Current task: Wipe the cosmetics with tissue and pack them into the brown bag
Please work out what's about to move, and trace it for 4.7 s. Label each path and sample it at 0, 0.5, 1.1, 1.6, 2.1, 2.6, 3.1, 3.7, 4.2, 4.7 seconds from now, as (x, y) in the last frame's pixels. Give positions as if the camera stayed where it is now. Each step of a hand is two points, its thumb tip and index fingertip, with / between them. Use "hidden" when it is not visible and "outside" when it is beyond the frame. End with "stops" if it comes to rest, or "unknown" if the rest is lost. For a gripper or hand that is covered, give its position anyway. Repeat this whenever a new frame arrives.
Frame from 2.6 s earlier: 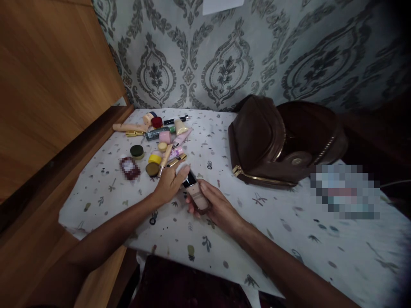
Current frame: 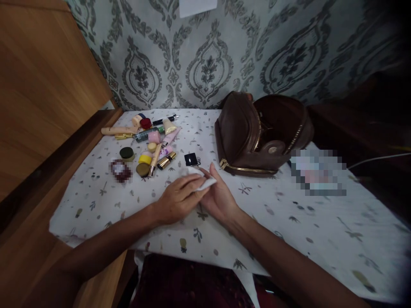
beige foundation bottle with black cap: (192, 163) (200, 179) (200, 168) (199, 179) (200, 176) (203, 170) (200, 180) (203, 169) (197, 174) (207, 180)
white tissue: (203, 181) (188, 164) (206, 190) (191, 168) (191, 173) (206, 197) (186, 169) (189, 188) (184, 195) (187, 191)
left hand: (204, 201)/(213, 187) (188, 182)/(198, 167) (202, 208)/(222, 203) (184, 184)/(197, 167) (186, 186)/(200, 172) (193, 201)/(214, 201) (184, 185)/(192, 165) (197, 192)/(195, 182) (197, 185)/(199, 180) (195, 189)/(194, 188)
right hand: (208, 161)/(197, 171) (198, 163)/(194, 168) (203, 162)/(201, 170) (198, 166)/(197, 169) (201, 163)/(197, 169) (206, 160)/(201, 170) (197, 167)/(196, 170) (208, 159)/(202, 165) (204, 167)/(194, 169) (198, 187)/(204, 165)

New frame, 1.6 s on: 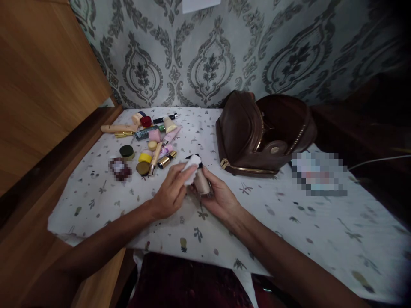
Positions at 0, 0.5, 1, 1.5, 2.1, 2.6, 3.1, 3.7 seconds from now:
beige foundation bottle with black cap: (200, 179) (201, 175) (204, 169) (201, 179) (205, 168) (199, 173) (208, 180) (312, 96)
white tissue: (192, 167) (192, 172) (207, 197) (187, 168) (190, 187) (185, 194) (187, 191) (191, 192)
left hand: (186, 184)/(199, 166) (187, 186)/(202, 172) (194, 201)/(216, 201) (185, 185)/(194, 165) (198, 191)/(196, 181) (198, 185)/(200, 180) (196, 189)/(195, 187) (197, 191)/(198, 186)
right hand: (199, 166)/(198, 168) (203, 162)/(198, 168) (207, 160)/(202, 170) (198, 166)/(197, 169) (210, 158)/(203, 164) (206, 166)/(196, 168) (200, 186)/(206, 165) (309, 104)/(324, 80)

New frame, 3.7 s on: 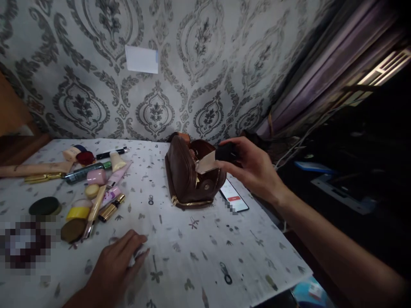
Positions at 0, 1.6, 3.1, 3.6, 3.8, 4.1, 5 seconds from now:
beige foundation bottle with black cap: (215, 159) hidden hidden hidden hidden hidden (206, 168)
white tissue: (138, 254) (141, 253) hidden (178, 153) stops
left hand: (144, 251)/(146, 241) (140, 251)/(145, 243) (201, 180)/(198, 171) (199, 181)/(198, 172) (198, 180)/(196, 172) (199, 180)/(196, 171) (200, 179)/(201, 165)
right hand: (214, 165)/(219, 149) (209, 171)/(203, 166) (216, 165)/(210, 163) stops

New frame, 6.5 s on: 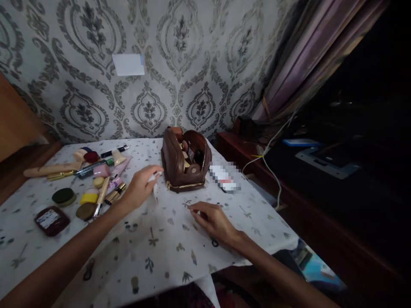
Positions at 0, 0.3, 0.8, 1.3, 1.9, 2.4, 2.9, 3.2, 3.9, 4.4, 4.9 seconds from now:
white tissue: (155, 182) (149, 191) (141, 203) (143, 205) (141, 205) (130, 179) (123, 160) (108, 161) (64, 163) (61, 172) (35, 200)
left hand: (159, 174)/(164, 172) (148, 216)/(152, 204) (138, 207)/(147, 201) (137, 211)/(144, 207) (143, 199)/(142, 202) (124, 156)/(121, 153) (123, 164)/(122, 159) (126, 164)/(124, 158) (65, 153)/(68, 158) (70, 165)/(73, 167) (46, 195)/(52, 189)
right hand: (193, 211)/(186, 209) (163, 208)/(157, 208) (145, 190)/(141, 188) (143, 194)/(139, 195) stops

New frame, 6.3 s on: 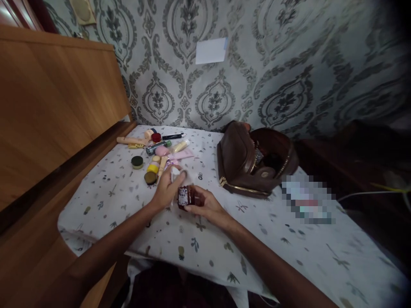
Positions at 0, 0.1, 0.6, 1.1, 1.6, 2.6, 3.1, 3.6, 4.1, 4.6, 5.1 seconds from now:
white tissue: (175, 174) (169, 167) (191, 181) (182, 176) (186, 180) (180, 198) (196, 192) (174, 200) (192, 186) (194, 187) (182, 185)
dark red bottle with white cap: (186, 195) (187, 192) (194, 196) (195, 197) (198, 195) (198, 192) (208, 190) (196, 191) (207, 188) (209, 185) (202, 182)
left hand: (183, 172)/(183, 172) (176, 165)/(175, 167) (195, 177)/(202, 177) (187, 179)/(191, 173) (181, 164)/(189, 164) (176, 202)/(184, 195) (193, 195)/(200, 183) (170, 193)/(175, 196) (181, 190)/(193, 179) (184, 184)/(195, 176) (175, 184)/(183, 181)
right hand: (184, 206)/(181, 191) (185, 208)/(181, 188) (188, 209)/(188, 198) (190, 198)/(190, 186) (197, 191)/(193, 180) (206, 182)/(199, 175) (202, 185)/(203, 181) (202, 186)/(199, 177) (204, 184)/(205, 182) (202, 186)/(201, 177) (204, 183)/(204, 178)

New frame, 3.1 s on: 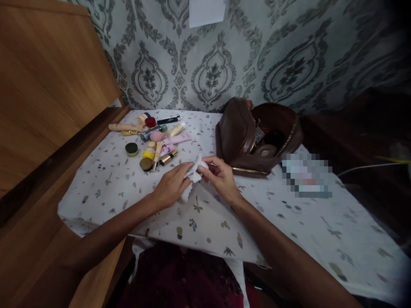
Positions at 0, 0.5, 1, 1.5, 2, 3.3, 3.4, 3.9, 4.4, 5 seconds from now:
white tissue: (193, 175) (171, 184) (189, 170) (191, 170) (179, 170) (186, 171) (186, 171) (180, 164) (170, 163) (232, 176)
dark red bottle with white cap: (200, 170) (189, 172) (198, 169) (200, 167) (194, 165) (199, 164) (199, 165) (197, 161) (190, 166) (275, 128)
left hand: (190, 178)/(197, 166) (167, 178)/(172, 181) (177, 174)/(190, 163) (180, 168)/(191, 159) (171, 169)/(180, 166) (182, 174)/(184, 169) (183, 174)/(184, 170) (182, 150)/(179, 161) (179, 157)/(175, 159) (227, 171)/(244, 154)
right hand: (199, 167)/(199, 164) (198, 168)/(195, 160) (201, 166)/(202, 165) (198, 169)/(198, 160) (200, 165)/(201, 161) (210, 156)/(211, 164) (209, 156)/(211, 164) (209, 161)/(206, 158) (201, 166)/(200, 160) (307, 120)/(307, 112)

